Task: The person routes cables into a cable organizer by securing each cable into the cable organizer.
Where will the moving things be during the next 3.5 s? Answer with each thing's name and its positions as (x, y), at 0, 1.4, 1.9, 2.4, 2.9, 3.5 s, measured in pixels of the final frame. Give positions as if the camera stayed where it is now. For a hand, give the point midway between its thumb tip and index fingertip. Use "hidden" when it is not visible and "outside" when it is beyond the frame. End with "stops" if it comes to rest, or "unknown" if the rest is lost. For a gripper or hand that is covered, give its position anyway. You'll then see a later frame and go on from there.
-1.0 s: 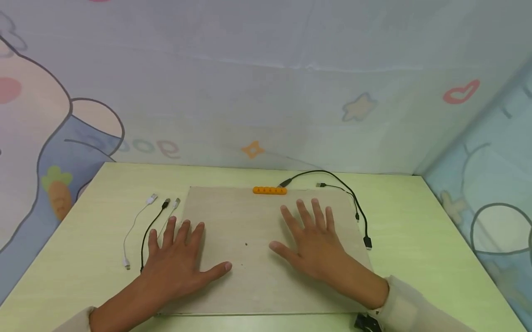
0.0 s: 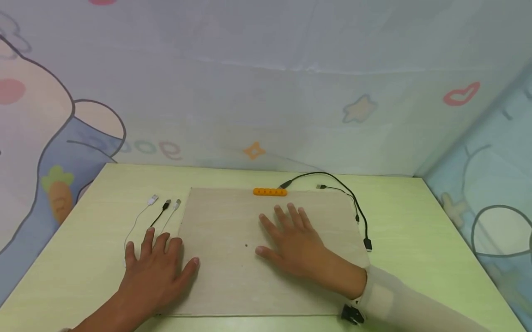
thin white USB cable: (165, 226) (165, 226) (165, 226) (165, 226) (165, 226) (135, 245)
left hand: (192, 247) (151, 257) (153, 263) (154, 265) (156, 266) (160, 266)
right hand: (259, 228) (245, 229) unknown

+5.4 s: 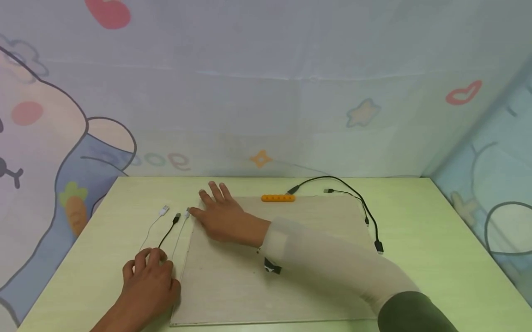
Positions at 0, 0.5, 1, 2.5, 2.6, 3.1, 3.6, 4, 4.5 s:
thin white USB cable: (175, 246) (175, 246) (177, 245) (183, 245) (184, 245) (194, 244) (206, 242) (215, 240) (223, 238)
left hand: (177, 272) (177, 272) (178, 272) (180, 272) (182, 272) (192, 273) (204, 270) (212, 268) (223, 265)
right hand: (199, 211) (194, 211) (194, 210) (193, 206) (194, 205) (201, 205) (213, 204) (221, 202) (224, 203)

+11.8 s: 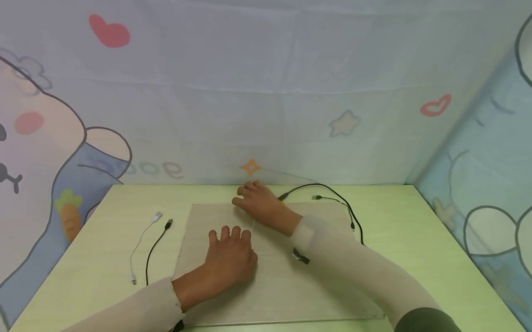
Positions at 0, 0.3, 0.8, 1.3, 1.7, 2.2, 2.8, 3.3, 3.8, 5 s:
thin white USB cable: (253, 227) (256, 214) stops
left hand: (246, 245) (239, 247) (229, 248) (214, 251) (208, 253) (202, 256) (193, 258) (184, 260) (174, 262) (149, 273)
right hand: (241, 201) (235, 204) (227, 208) (218, 210) (214, 210) (208, 212) (203, 213) (201, 212) (196, 214) (182, 218)

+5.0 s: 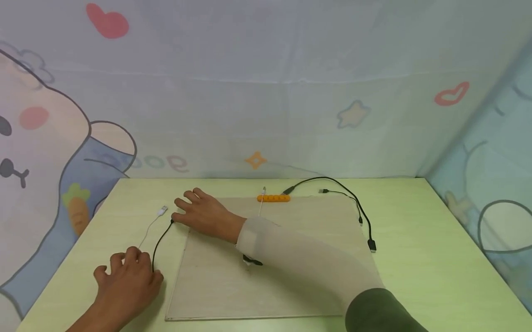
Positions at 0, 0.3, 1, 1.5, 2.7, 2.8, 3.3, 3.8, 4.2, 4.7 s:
short black USB cable: (155, 249) (156, 249) (167, 242) (173, 246) (181, 249) (183, 249) (200, 244) (216, 243) (226, 239) (235, 242)
left hand: (156, 267) (160, 268) (163, 276) (163, 281) (179, 276) (181, 276) (190, 271) (201, 267) (207, 266) (216, 266)
right hand: (188, 212) (182, 214) (187, 215) (187, 215) (191, 210) (193, 210) (206, 206) (215, 204) (222, 203) (230, 202)

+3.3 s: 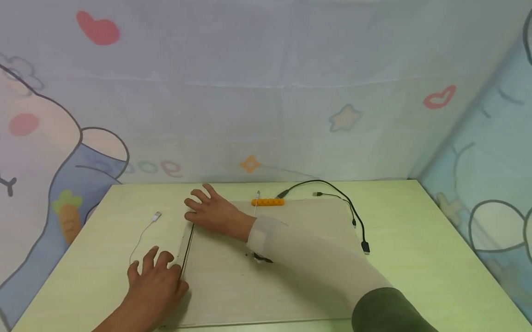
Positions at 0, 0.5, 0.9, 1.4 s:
short black USB cable: (187, 251) (197, 248) (204, 246) (214, 245)
left hand: (183, 277) (194, 273) (201, 271) (210, 271)
right hand: (199, 211) (209, 209) (216, 207) (225, 207)

